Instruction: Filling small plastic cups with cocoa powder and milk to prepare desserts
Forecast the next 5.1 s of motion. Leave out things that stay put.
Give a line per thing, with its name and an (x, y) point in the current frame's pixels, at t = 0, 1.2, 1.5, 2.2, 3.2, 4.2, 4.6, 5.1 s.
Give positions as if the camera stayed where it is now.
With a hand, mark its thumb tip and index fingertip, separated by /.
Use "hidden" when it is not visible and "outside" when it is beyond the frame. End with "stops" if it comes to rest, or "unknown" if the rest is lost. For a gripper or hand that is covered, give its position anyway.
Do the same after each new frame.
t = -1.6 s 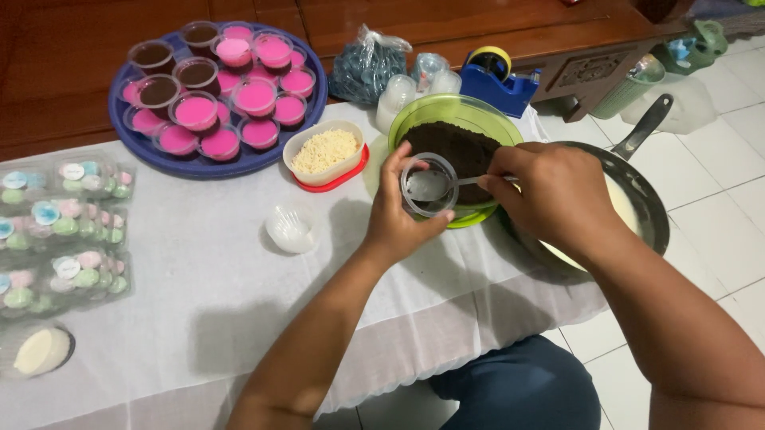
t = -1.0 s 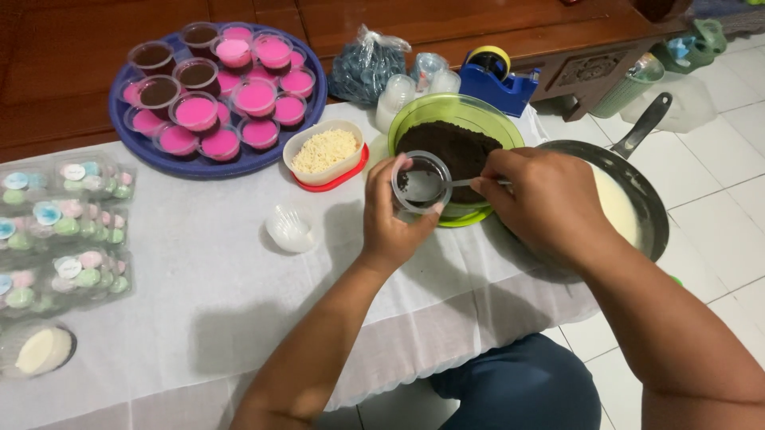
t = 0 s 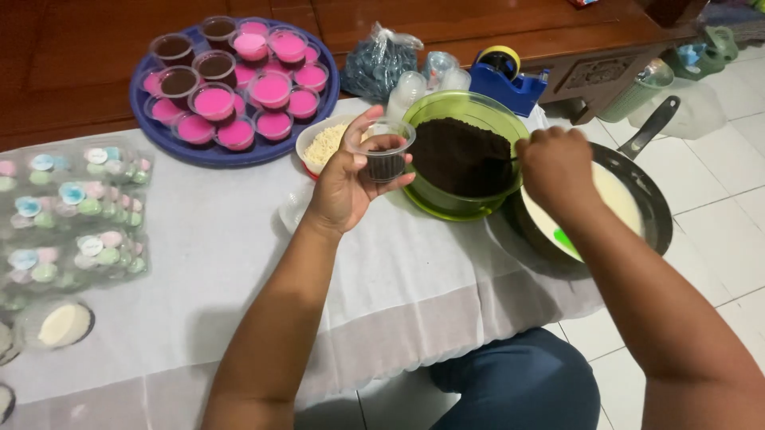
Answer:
metal spoon: (509, 160) (520, 171) stops
green plastic ladle: (567, 241) (609, 207) (578, 219) (646, 212) (681, 214) (696, 219) (676, 220) (646, 241)
small clear plastic cup: (384, 153) (492, 214) (496, 221) (566, 221) (615, 208) (606, 211) (615, 216) (571, 233)
left hand: (361, 159)/(379, 109) (511, 245)/(495, 177) (516, 256)/(496, 190) (575, 251)/(558, 187) (617, 234)/(617, 159) (608, 235)/(593, 158) (620, 242)/(602, 162) (577, 262)/(563, 184)
right hand: (528, 150)/(534, 155) (637, 224)/(642, 215) (609, 228)/(605, 227) (699, 235)/(685, 236) (731, 236)/(744, 237) (725, 252)/(730, 247) (726, 255)/(699, 258) (678, 262)/(680, 256)

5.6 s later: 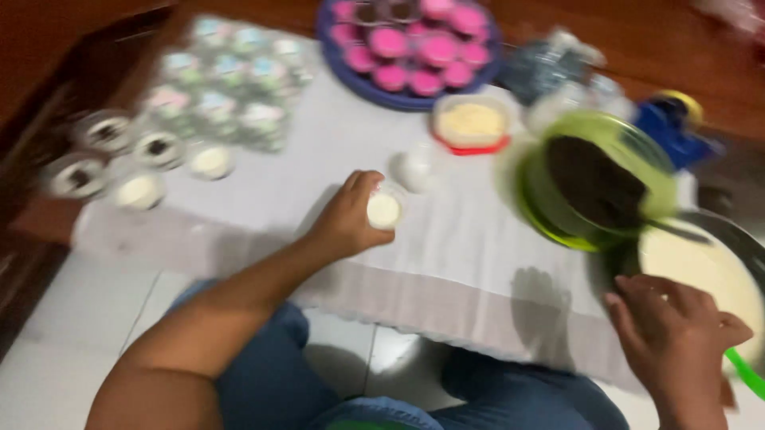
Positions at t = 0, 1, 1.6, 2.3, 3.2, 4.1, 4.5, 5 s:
metal spoon: (660, 226) (660, 226) (660, 226) (660, 226) (701, 201) (651, 192) (627, 218) (659, 209)
small clear plastic cup: (384, 209) (205, 193) stops
small clear plastic cup: hidden hidden hidden (505, 224) (497, 158) (499, 164) (513, 160) (552, 161)
short stack of clear plastic cups: (417, 168) (417, 168) (417, 168) (511, 229) (544, 205) stops
left hand: (388, 232)/(383, 180) (216, 204)/(177, 179) (402, 208)/(398, 141) (499, 256)/(506, 205) (512, 174)/(503, 133) (511, 185)/(508, 146) (526, 189)/(521, 146) (558, 191)/(555, 142)
right hand: (613, 304)/(624, 286) (498, 290)/(505, 274) (495, 251)/(504, 231) (529, 233)/(527, 227) (731, 207)/(725, 215) (676, 200)/(676, 195) (646, 229)/(646, 226) (690, 229)/(685, 222)

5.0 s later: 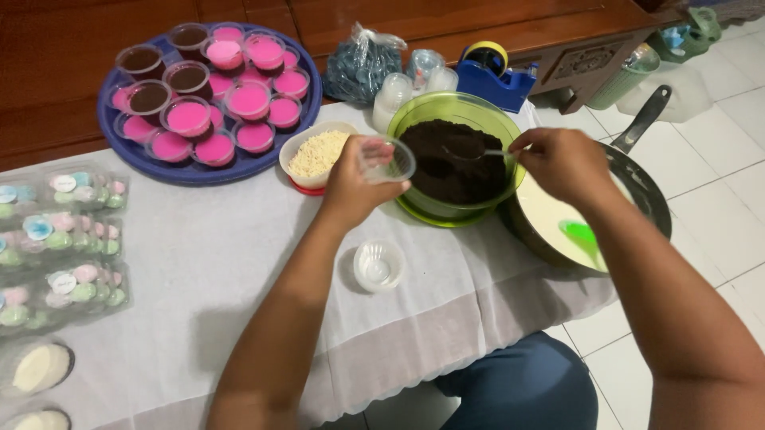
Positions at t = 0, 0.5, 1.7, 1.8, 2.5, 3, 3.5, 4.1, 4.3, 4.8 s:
metal spoon: (493, 153) (487, 138) (460, 182) (455, 185) (449, 188) (451, 190) (505, 140) (517, 169) stops
green plastic ladle: (583, 236) (583, 236) (583, 236) (583, 236) (583, 236) (583, 236) (583, 236) (583, 236) (662, 255) (632, 213)
small clear plastic cup: (386, 161) (450, 142) (417, 185) (416, 186) (409, 189) (410, 191) (359, 170) (433, 234) (474, 267) (475, 260)
left hand: (407, 187)/(378, 142) (459, 174)/(452, 121) (445, 210)/(399, 163) (445, 212)/(395, 165) (428, 208)/(389, 165) (431, 205)/(389, 164) (329, 178)/(351, 120) (448, 279)/(433, 193) (487, 308)/(479, 232) (489, 288)/(470, 229)
right hand: (523, 160)/(516, 153) (519, 129)/(520, 128) (489, 179)/(499, 174) (483, 183)/(493, 178) (478, 188)/(491, 186) (479, 189)/(491, 185) (534, 140)/(553, 139) (621, 232)/(628, 217) (643, 274)/(639, 269) (601, 216)/(610, 208)

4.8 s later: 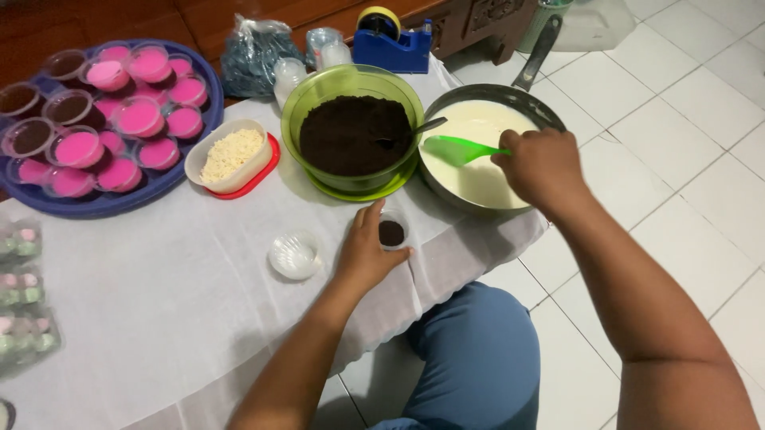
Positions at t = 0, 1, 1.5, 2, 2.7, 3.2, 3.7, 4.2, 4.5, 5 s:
green plastic ladle: (473, 150) (517, 148) (548, 131) (525, 149) (518, 159) (518, 150) (558, 131) (486, 193) (481, 205) (481, 205)
small clear plastic cup: (390, 229) (422, 195) (461, 162) (459, 160) (451, 164) (462, 170) (453, 161) (249, 166) (142, 269) (72, 309)
left hand: (408, 253)/(380, 201) (444, 223)/(405, 167) (479, 185)/(445, 139) (477, 185)/(446, 135) (468, 189)/(435, 136) (482, 195)/(446, 139) (470, 188)/(436, 133) (271, 202)/(223, 136) (167, 284)/(113, 253) (107, 313)/(36, 303)
right hand: (501, 161)/(509, 150) (566, 154)/(556, 171) (611, 136)/(600, 150) (571, 157)/(583, 154) (553, 173)/(563, 173) (566, 175)/(551, 182) (603, 159)/(594, 167) (498, 203)/(506, 184) (369, 291)/(358, 262) (301, 316)/(295, 301)

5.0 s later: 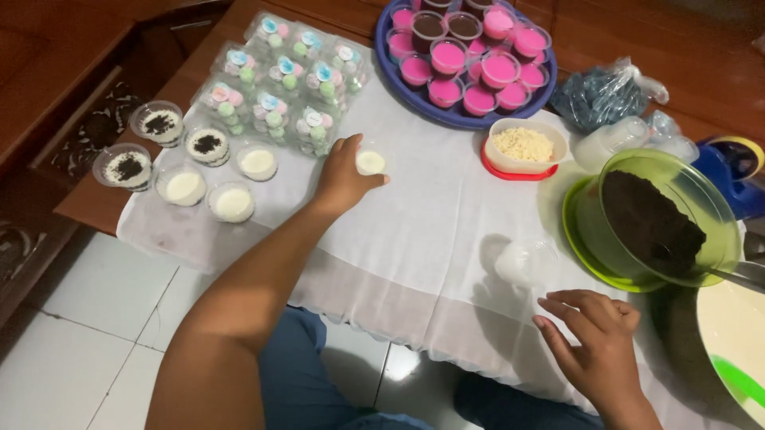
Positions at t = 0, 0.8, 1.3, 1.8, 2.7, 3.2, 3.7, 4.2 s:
metal spoon: (712, 271) (712, 271) (712, 271) (712, 271) (720, 261) (679, 252) (688, 253) (747, 235)
small clear plastic cup: (371, 159) (381, 113) (381, 120) stops
small clear plastic cup: hidden hidden hidden (537, 251) (575, 171) (582, 169) (585, 179) (657, 199)
short stack of clear plastic cups: (524, 262) (524, 262) (524, 262) (538, 257) (558, 252) stops
left hand: (384, 181)/(359, 137) (398, 125)/(364, 94) (445, 165)/(423, 131) (529, 286)/(538, 231) (588, 200)/(574, 145) (598, 195)/(587, 146) (603, 204)/(592, 157) (647, 234)/(667, 181)
right hand: (535, 321)/(542, 307) (555, 322)/(560, 313) (578, 309)/(584, 300) (606, 301)/(610, 295) outside/(761, 266) (699, 259)/(694, 254) (721, 275)/(719, 270) outside

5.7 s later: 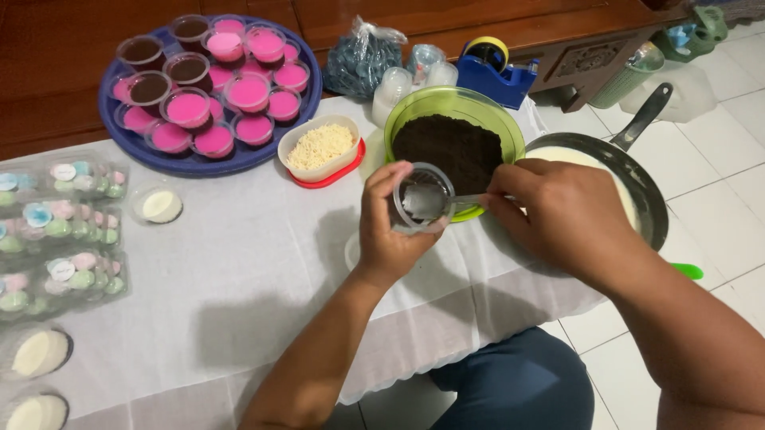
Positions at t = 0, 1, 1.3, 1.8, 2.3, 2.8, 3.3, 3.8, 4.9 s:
metal spoon: (460, 199) (455, 206) (455, 205) (504, 142) (513, 169) stops
green plastic ladle: (684, 271) (684, 271) (684, 271) (684, 271) (684, 271) (678, 243) (607, 213) (645, 217) (711, 216)
small clear plastic cup: (422, 197) (414, 204) (416, 202) (366, 168) (407, 181) (482, 249) (474, 260) (503, 250) (579, 211)
left hand: (445, 216)/(405, 170) (441, 217)/(387, 190) (437, 223)/(388, 170) (341, 170)/(354, 121) (398, 203)/(397, 136) (491, 285)/(485, 218) (486, 291)/(468, 232) (520, 285)/(488, 224) (596, 235)/(569, 184)
right hand: (497, 199)/(504, 197) (487, 206)/(498, 204) (488, 204)/(495, 205) (526, 144)/(544, 148) (581, 180)/(583, 164) (679, 243)/(665, 231) (594, 217)/(591, 214) (641, 225)/(624, 221) (715, 229)/(716, 223)

